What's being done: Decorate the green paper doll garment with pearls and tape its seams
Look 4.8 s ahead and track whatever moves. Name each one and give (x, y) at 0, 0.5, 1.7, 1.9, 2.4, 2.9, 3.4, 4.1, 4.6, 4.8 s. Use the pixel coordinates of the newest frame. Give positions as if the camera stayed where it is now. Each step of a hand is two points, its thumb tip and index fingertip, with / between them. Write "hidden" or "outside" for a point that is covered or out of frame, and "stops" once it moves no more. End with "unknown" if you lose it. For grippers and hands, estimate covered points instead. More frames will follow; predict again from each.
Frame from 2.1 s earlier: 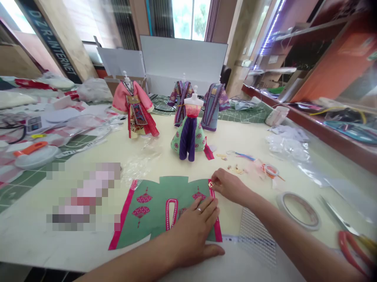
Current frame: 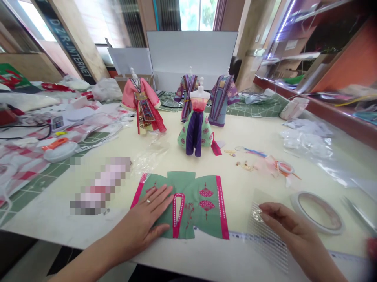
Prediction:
green doll garment with pink trim: (180, 204) (181, 205) (187, 206) (187, 206) (186, 206) (185, 208) (185, 207) (178, 208) (167, 210) (164, 210)
round gold filigree ornament: (257, 214) (256, 215) (255, 216) (254, 217) (254, 224) (253, 204) (247, 196) hidden hidden hidden
left hand: (168, 224)/(176, 197) (202, 227)/(204, 196) (140, 204)/(142, 197) (141, 205)/(138, 206) (142, 205)/(142, 208) (217, 245)/(218, 240) (231, 222)/(234, 227) (191, 213)/(193, 221) (143, 226)/(145, 229) (133, 229)/(138, 224)
right hand: (263, 214)/(260, 209) (261, 217)/(257, 212) (261, 217)/(259, 214) (256, 217)/(255, 214) (258, 225)/(258, 223) (256, 202)/(255, 205) (250, 192)/(244, 191) (220, 179)/(217, 183) (167, 175)/(164, 179) (158, 176)/(156, 179)

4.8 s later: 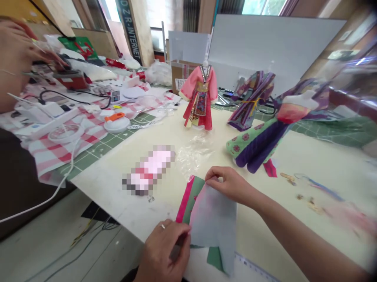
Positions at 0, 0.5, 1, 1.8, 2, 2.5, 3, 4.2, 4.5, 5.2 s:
green doll garment with pink trim: (209, 221) (206, 225) (220, 231) (217, 231) (221, 230) (229, 246) (232, 233) (240, 233) (243, 237) (242, 239)
left hand: (185, 235)/(192, 233) (176, 234)/(186, 226) (196, 244)/(206, 241) (242, 279)/(233, 264) (225, 260)/(222, 269) (227, 224)/(232, 218) (233, 268)/(246, 235) (255, 256)/(263, 259) (260, 269)/(271, 268) (264, 222)/(265, 220)
right hand: (209, 181)/(208, 184) (201, 180)/(199, 184) (221, 193)/(216, 195) (215, 193)/(214, 199) (232, 198)/(233, 206) outside outside outside outside/(290, 264) outside/(266, 266)

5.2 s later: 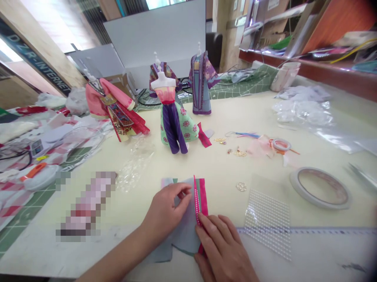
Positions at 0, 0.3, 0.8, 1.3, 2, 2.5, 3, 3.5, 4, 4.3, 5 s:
left hand: (188, 194)/(192, 191) (198, 185)/(203, 176) (199, 186)/(206, 178) (201, 188)/(209, 179) (200, 181)/(205, 180) (199, 188)/(204, 191) (201, 188)/(204, 190) (201, 227)/(206, 224) (199, 264)/(206, 259) (205, 273)/(212, 260) (193, 226)/(203, 224)
right hand: (201, 245)/(196, 229) (205, 246)/(197, 231) (214, 250)/(201, 244) (217, 263)/(205, 257) (212, 268)/(204, 256) (213, 270)/(203, 258) (229, 273)/(215, 265) (229, 207)/(214, 199) (221, 190)/(212, 190) stops

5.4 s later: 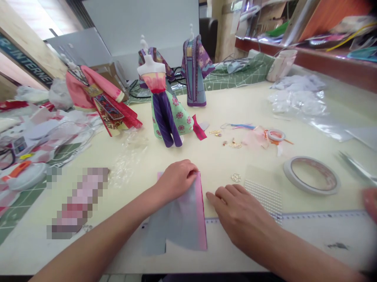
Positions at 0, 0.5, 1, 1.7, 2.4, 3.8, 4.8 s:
green doll garment with pink trim: (178, 213) (179, 212) (179, 213) (179, 210) (180, 206) (180, 203) (180, 201)
round gold filigree ornament: (236, 178) (236, 178) (236, 178) (236, 178) (236, 178) (217, 176) (197, 179)
left hand: (194, 173)/(199, 176) (194, 173)/(197, 177) (194, 174)/(200, 179) (193, 180)/(198, 184) (190, 183)/(197, 186) (189, 186)/(197, 186) (190, 187)/(198, 183)
right hand: (228, 208)/(215, 210) (226, 217)/(209, 210) (216, 216)/(205, 212) (207, 210)/(203, 211) (207, 210)/(201, 207) (224, 173)/(224, 177) (207, 175)/(202, 178)

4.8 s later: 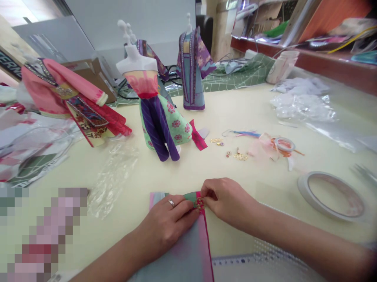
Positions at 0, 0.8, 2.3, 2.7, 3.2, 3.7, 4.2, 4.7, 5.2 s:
green doll garment with pink trim: (179, 240) (179, 240) (179, 240) (179, 241) (179, 241) (179, 242) (179, 242) (179, 243) (179, 251)
right hand: (211, 197)/(206, 202) (210, 198)/(206, 202) (207, 200)/(205, 208) (208, 200)/(205, 205) (207, 200)/(205, 207) (215, 204)/(210, 211) (211, 203)/(207, 209) (218, 206)/(213, 213) (245, 263)/(232, 266)

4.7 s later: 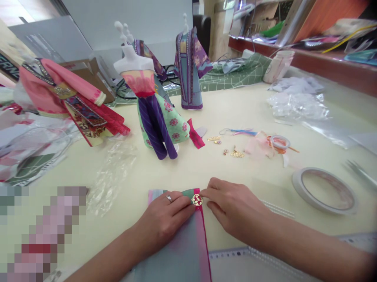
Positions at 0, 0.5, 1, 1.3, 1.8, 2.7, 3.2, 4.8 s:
green doll garment with pink trim: (177, 237) (177, 247) (177, 254) (176, 258) (170, 249) (162, 254) (151, 260) (155, 260)
left hand: (188, 212)/(197, 208) (187, 211)/(196, 211) (183, 207)/(191, 213) (173, 208)/(183, 214) (130, 199)/(136, 204) (142, 252)/(133, 260) (100, 252)/(100, 235) outside
right hand: (215, 202)/(209, 209) (240, 256)/(228, 259) outside outside outside outside outside unknown

